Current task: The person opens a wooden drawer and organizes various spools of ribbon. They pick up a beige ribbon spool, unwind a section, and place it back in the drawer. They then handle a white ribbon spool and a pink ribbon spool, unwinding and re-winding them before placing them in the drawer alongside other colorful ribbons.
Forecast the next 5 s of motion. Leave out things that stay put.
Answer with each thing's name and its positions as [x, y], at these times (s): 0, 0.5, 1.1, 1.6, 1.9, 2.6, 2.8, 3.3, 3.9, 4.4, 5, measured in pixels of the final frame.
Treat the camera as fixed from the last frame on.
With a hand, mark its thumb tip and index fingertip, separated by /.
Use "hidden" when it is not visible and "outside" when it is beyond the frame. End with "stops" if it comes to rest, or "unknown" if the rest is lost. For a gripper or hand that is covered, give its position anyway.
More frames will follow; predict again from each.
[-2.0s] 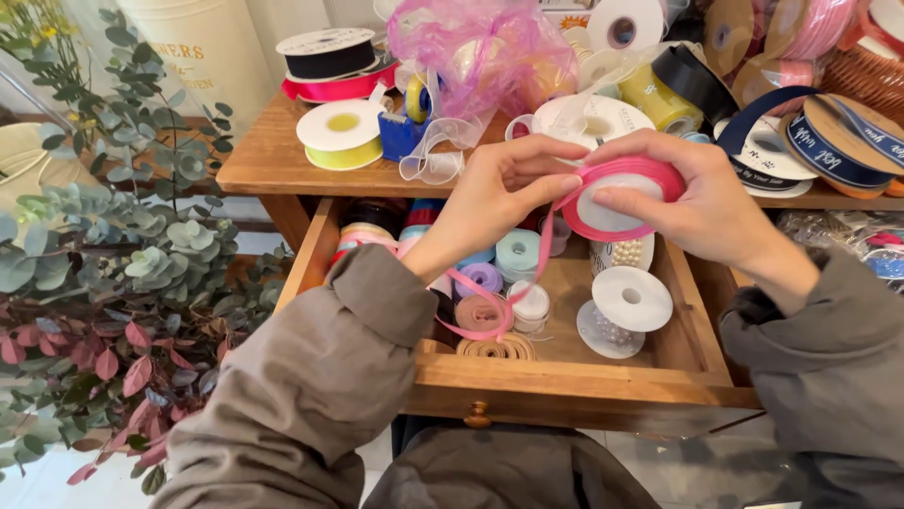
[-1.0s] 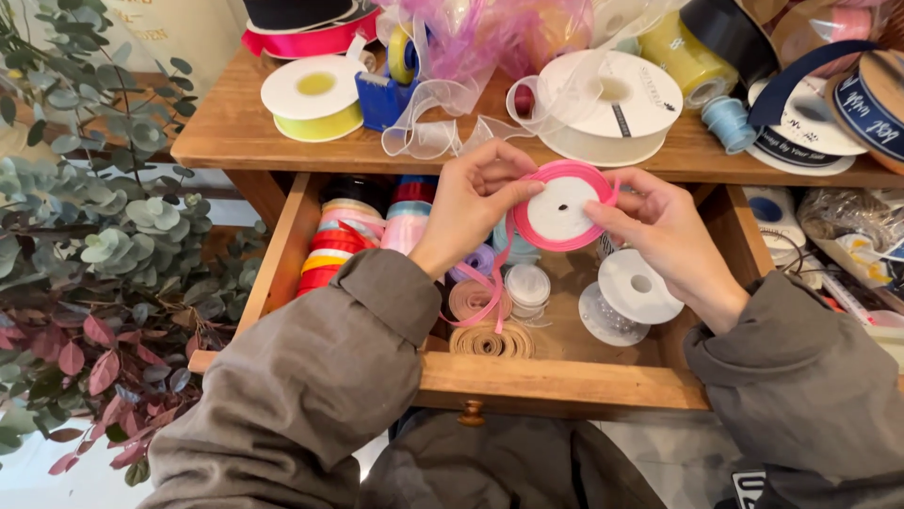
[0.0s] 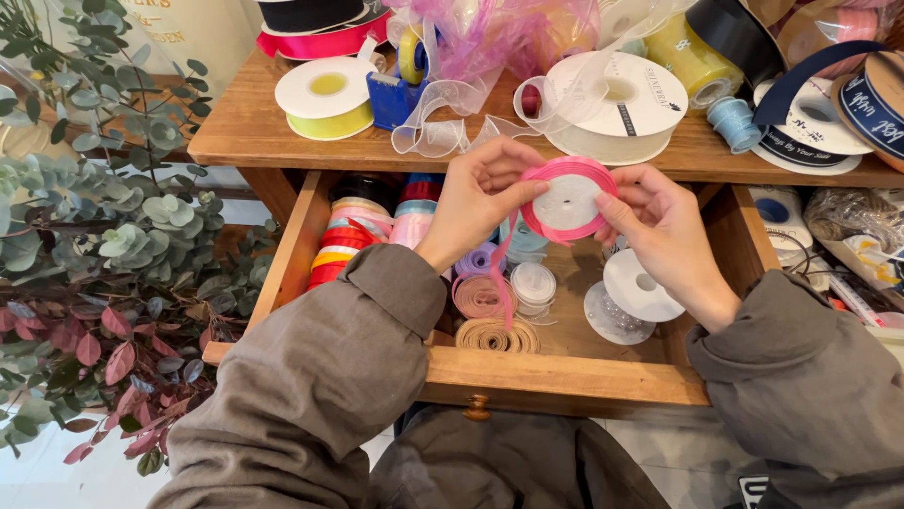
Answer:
pink ribbon spool with white core: [568, 199] [562, 221] [571, 222] [570, 213] [567, 199] [572, 200] [571, 212] [574, 223] [591, 199] [584, 205] [585, 196]
left hand: [550, 187]/[546, 157] [556, 200]/[557, 170] [520, 190]/[545, 172] [554, 189]/[551, 136] [540, 189]/[544, 163] [553, 195]/[557, 154] [555, 202]/[560, 160] [536, 193]/[549, 195] [528, 199]/[524, 207] [573, 190]/[574, 128] [576, 175]/[585, 142]
right hand: [596, 195]/[596, 179] [586, 211]/[585, 168] [599, 208]/[585, 179] [597, 200]/[590, 166] [590, 196]/[591, 149] [590, 200]/[586, 189] [590, 204]/[587, 195] [591, 207]/[581, 175] [618, 176]/[613, 146] [613, 185]/[610, 160] [624, 185]/[612, 164]

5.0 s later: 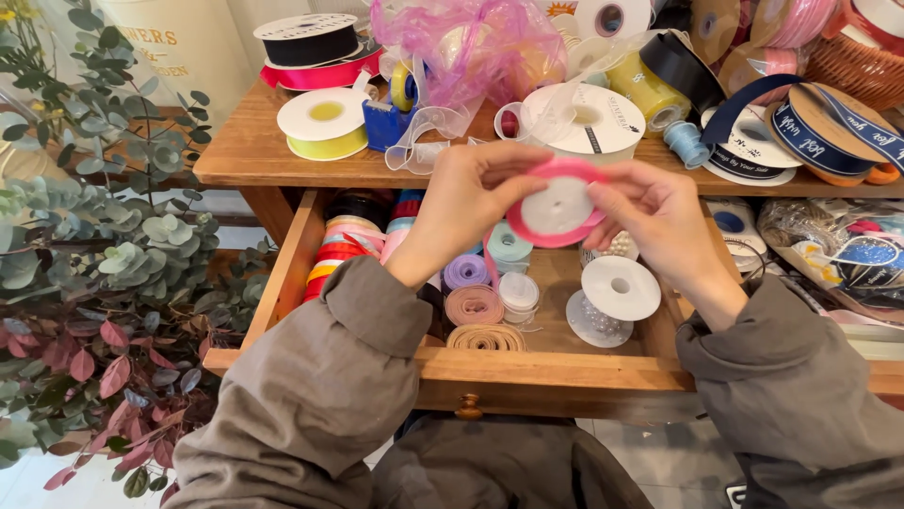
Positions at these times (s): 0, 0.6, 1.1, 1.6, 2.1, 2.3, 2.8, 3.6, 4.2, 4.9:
pink ribbon spool with white core: [557, 204] [564, 227] [581, 214] [595, 200] [599, 216] [604, 227] [602, 219] [567, 239] [557, 249] [560, 245]
left hand: [547, 184]/[553, 156] [562, 195]/[569, 169] [567, 190]/[571, 158] [562, 194]/[560, 161] [571, 197]/[576, 168] [582, 200]/[592, 173] [581, 206]/[587, 170] [385, 80]/[383, 99] [377, 67]/[359, 83] [376, 133]/[369, 156]
right hand: [589, 194]/[579, 177] [597, 209]/[590, 184] [612, 203]/[612, 155] [628, 203]/[637, 147] [613, 211]/[621, 142] [608, 213]/[613, 152] [607, 214]/[612, 165] [577, 221]/[564, 185] [564, 231]/[549, 198] [574, 230]/[564, 198]

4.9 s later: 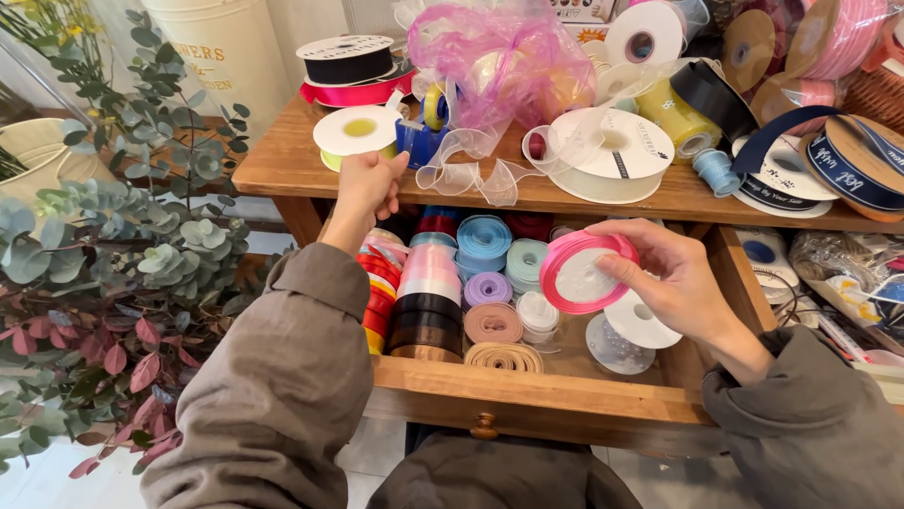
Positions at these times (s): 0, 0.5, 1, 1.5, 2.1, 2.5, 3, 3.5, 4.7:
pink ribbon spool with white core: [585, 273] [583, 276] [565, 291] [570, 293] [578, 318] [588, 343] [572, 298] [549, 325] [438, 218]
left hand: [406, 153]/[397, 175] [380, 162]/[371, 173] [552, 305]/[529, 296] [548, 286]/[522, 259] [537, 303]/[526, 297] [563, 321]/[566, 323] [554, 264]/[546, 242] [547, 326]/[538, 324] [429, 236]/[410, 210]
right hand: [600, 259]/[590, 226] [591, 256]/[578, 225] [575, 270]/[560, 237] [574, 273]/[559, 243] [590, 308]/[566, 292] [604, 324]/[588, 300] [581, 285]/[566, 255] [557, 322]/[537, 289] [456, 225]/[448, 213]

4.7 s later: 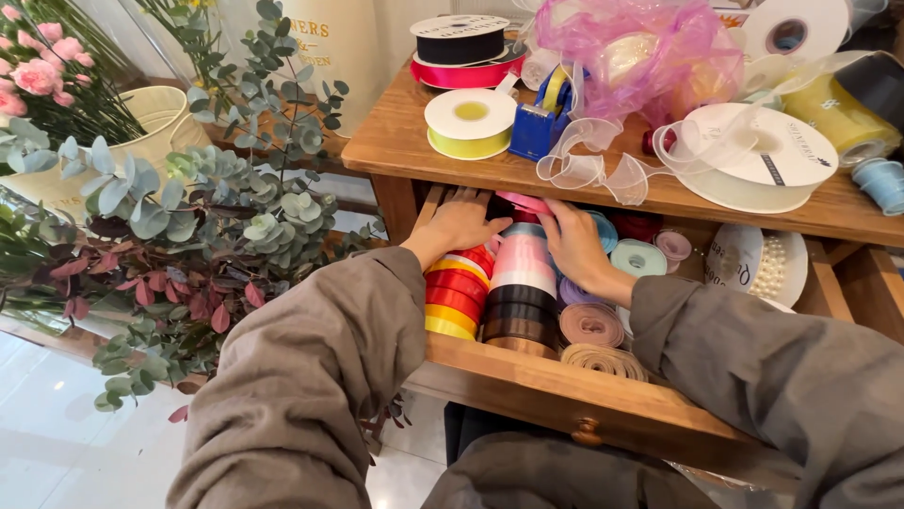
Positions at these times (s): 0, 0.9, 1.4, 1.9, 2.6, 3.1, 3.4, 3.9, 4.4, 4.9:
pink ribbon spool with white core: [525, 204] [530, 210] [573, 225] [568, 214] [556, 213] [552, 222] [561, 262] [574, 242] [504, 235] [497, 226]
left hand: [509, 221]/[489, 194] [498, 221]/[479, 207] [519, 216]/[516, 202] [533, 208]/[526, 197] [527, 215]/[517, 214] [525, 220]/[515, 223] [441, 272]/[451, 271] [413, 310]/[419, 321] [437, 256]/[451, 251] [441, 260]/[450, 254]
right hand: [544, 212]/[536, 199] [552, 219]/[546, 211] [595, 233]/[582, 221] [589, 227]/[584, 215] [578, 223]/[575, 213] [578, 231]/[571, 216] [588, 275]/[571, 253] [593, 253]/[584, 231] [525, 240]/[521, 233] [509, 228]/[506, 219]

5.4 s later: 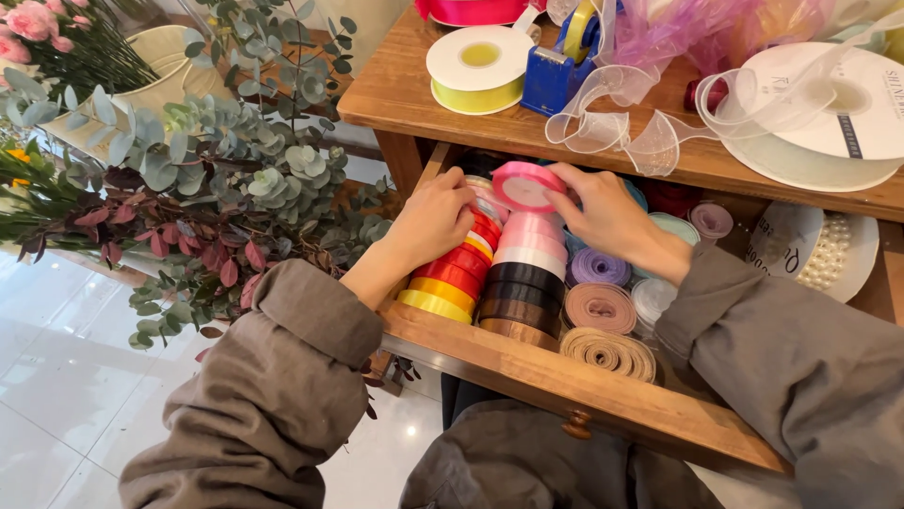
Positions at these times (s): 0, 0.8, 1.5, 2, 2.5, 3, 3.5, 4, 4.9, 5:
pink ribbon spool with white core: [528, 188] [571, 178] [571, 174] [581, 163] hidden hidden hidden hidden hidden hidden
left hand: [468, 212]/[476, 209] [547, 166]/[539, 168] [557, 176]/[540, 153] [560, 159]/[550, 152] [559, 147]/[556, 147] [572, 154]/[554, 143] [585, 178]/[565, 168] [578, 173]/[562, 168] [829, 186]/outside [806, 170]/[899, 89]
right hand: [550, 193]/[546, 185] [595, 193]/[588, 180] [591, 184]/[587, 176] [599, 174]/[606, 152] [597, 187]/[603, 155] [582, 182]/[592, 164] [575, 185]/[582, 167] [583, 183]/[586, 186] outside outside

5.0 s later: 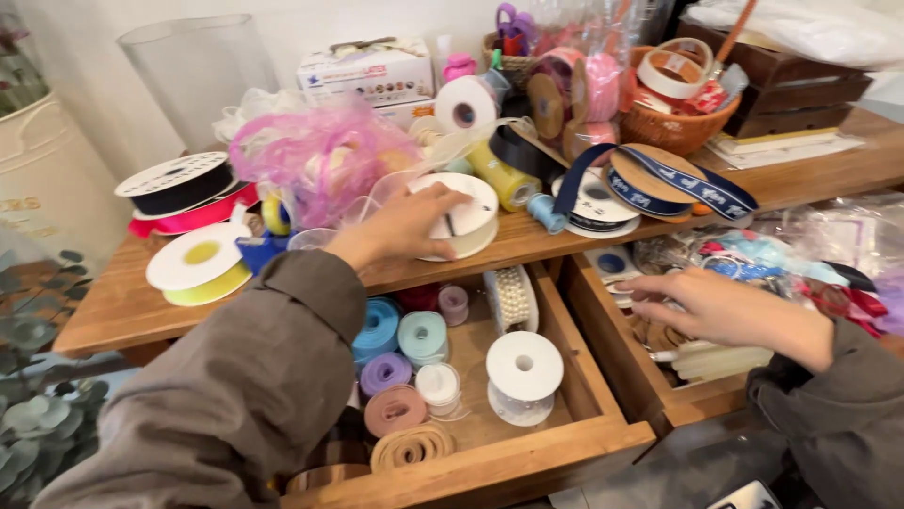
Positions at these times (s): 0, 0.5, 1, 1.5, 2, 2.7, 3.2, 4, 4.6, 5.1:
clear plastic bag of ribbon scraps: [734, 263] [734, 263] [744, 274] [864, 243] outside outside [833, 265] [733, 290] stops
red cord spool: hidden hidden hidden [746, 231] [746, 231] [707, 233] [677, 235] [556, 198] [530, 187] [499, 300]
left hand: [452, 259]/[470, 200] [437, 230]/[464, 183] [624, 296]/[632, 282] [634, 291]/[630, 282] [654, 300]/[659, 292] [747, 260]/[766, 251] [670, 184]/[685, 163] [459, 195]/[453, 167] [475, 307]/[485, 326] [475, 298]/[465, 320]
right hand: [640, 312]/[616, 291] [786, 266]/[775, 250] [753, 277]/[741, 241] outside outside outside outside [591, 228]/[568, 191] [578, 187]/[544, 192] [516, 323]/[519, 291]

